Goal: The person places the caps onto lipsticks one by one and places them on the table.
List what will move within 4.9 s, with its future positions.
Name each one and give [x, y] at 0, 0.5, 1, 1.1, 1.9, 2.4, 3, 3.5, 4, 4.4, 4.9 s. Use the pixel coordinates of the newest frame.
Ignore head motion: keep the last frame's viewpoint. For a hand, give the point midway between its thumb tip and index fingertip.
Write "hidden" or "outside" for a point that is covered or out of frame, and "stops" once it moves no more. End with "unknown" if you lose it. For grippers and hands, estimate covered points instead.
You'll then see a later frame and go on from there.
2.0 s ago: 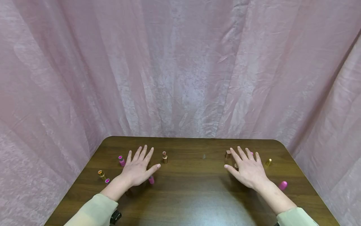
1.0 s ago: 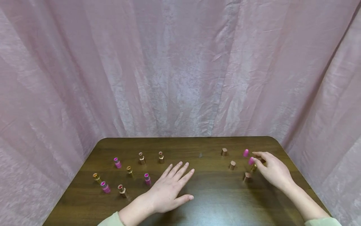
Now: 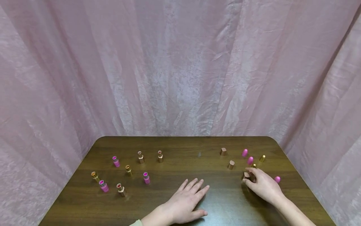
rose-gold lipstick cap: [245, 176] [246, 176] [246, 176] [246, 176] [238, 176] [229, 176] [225, 177] stops
rose-gold lipstick tube: [121, 190] [121, 190] [121, 190] [121, 190] [121, 190] [121, 190] [121, 190] [121, 189] [121, 188] [121, 189] [128, 184]
left hand: [206, 198] [204, 202] [203, 201] [201, 199] [172, 180] [128, 180] [114, 194] [122, 190] [123, 190] [124, 191] [130, 186]
right hand: [241, 173] [241, 176] [241, 177] [241, 176] [231, 175] [225, 175] [224, 176] stops

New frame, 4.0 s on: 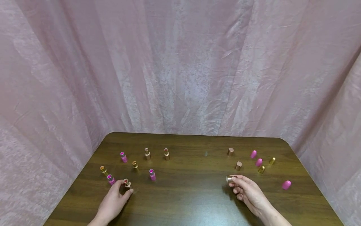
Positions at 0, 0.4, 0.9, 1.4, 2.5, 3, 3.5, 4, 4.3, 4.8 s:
rose-gold lipstick cap: [230, 180] [229, 180] [229, 179] [229, 178] [214, 178] [210, 178] [205, 179] stops
rose-gold lipstick tube: [127, 184] [127, 185] [134, 180] [164, 179] [194, 179] [194, 179] [195, 179] [195, 180] [198, 183] [200, 183]
left hand: [129, 185] [130, 186] [136, 182] [161, 178] [192, 179] [194, 179] [197, 179] [197, 181] [198, 183] [201, 182]
right hand: [229, 178] [229, 179] [229, 177] [228, 176] [212, 175] [207, 176] [203, 177] [203, 177] [201, 179] [207, 177]

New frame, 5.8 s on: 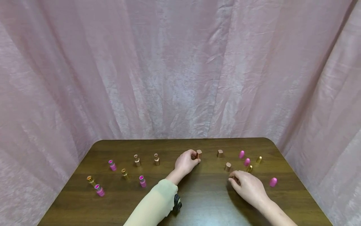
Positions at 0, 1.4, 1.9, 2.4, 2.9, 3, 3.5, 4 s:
rose-gold lipstick cap: [227, 166] [227, 166] [228, 166] [227, 166] [220, 170] [220, 171] [222, 174] [222, 176]
left hand: [197, 158] [189, 175] [174, 201] [169, 204] [165, 203] [165, 203] [157, 188] [136, 158]
right hand: [227, 178] [230, 166] [225, 168] [224, 167] [218, 169] [217, 171] [219, 174] [218, 174]

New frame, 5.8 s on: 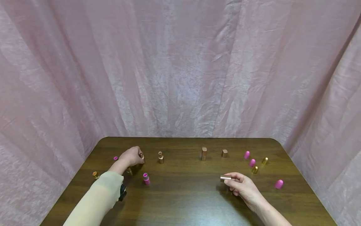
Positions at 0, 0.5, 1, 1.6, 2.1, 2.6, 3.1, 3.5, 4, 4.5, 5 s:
rose-gold lipstick cap: [226, 178] [225, 177] [223, 175] [217, 173] [208, 174] [203, 175] [201, 176] [199, 176] [197, 177] [194, 177] [197, 172]
rose-gold lipstick tube: [142, 156] [147, 151] [159, 159] [172, 168] [183, 173] [186, 175] [186, 175] [187, 176] [187, 177] [186, 178] [191, 176]
left hand: [140, 159] [146, 154] [155, 162] [166, 170] [177, 175] [180, 176] [182, 175] [183, 176] [184, 177] [184, 178] [190, 176]
right hand: [222, 177] [221, 177] [219, 175] [214, 173] [205, 173] [200, 174] [198, 176] [197, 176] [196, 177] [196, 177] [202, 171]

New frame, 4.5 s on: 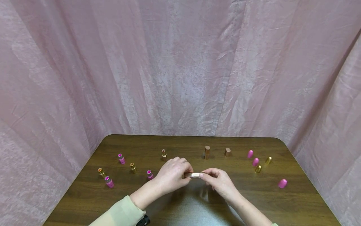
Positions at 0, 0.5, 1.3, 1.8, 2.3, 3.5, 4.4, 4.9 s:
rose-gold lipstick cap: [197, 175] [200, 170] [200, 162] [197, 155] [197, 152] stops
rose-gold lipstick tube: [189, 175] [194, 173] [198, 168] [196, 160] [196, 158] stops
left hand: [187, 176] [193, 173] [196, 168] [194, 161] [195, 158] [191, 154] [178, 190] [175, 193]
right hand: [198, 175] [205, 169] [223, 177] [226, 179] [227, 181] [231, 167] [227, 151] [224, 153]

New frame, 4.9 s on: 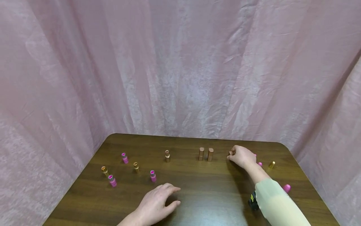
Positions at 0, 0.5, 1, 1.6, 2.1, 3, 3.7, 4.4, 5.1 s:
rose-gold lipstick cap: [231, 154] [231, 154] [232, 155] [231, 162] [232, 165] [230, 167] [229, 167] [228, 168] [225, 167]
rose-gold lipstick tube: [168, 156] [168, 156] [168, 156] [168, 156] [168, 156] [167, 156] [167, 155] [171, 152] [178, 160]
left hand: [179, 194] [178, 196] [179, 196] [180, 192] [170, 163] [164, 157] [166, 158] [167, 155] [175, 162]
right hand: [228, 155] [229, 156] [229, 155] [231, 159] [229, 163] [229, 165] [229, 165] [227, 166] [223, 166]

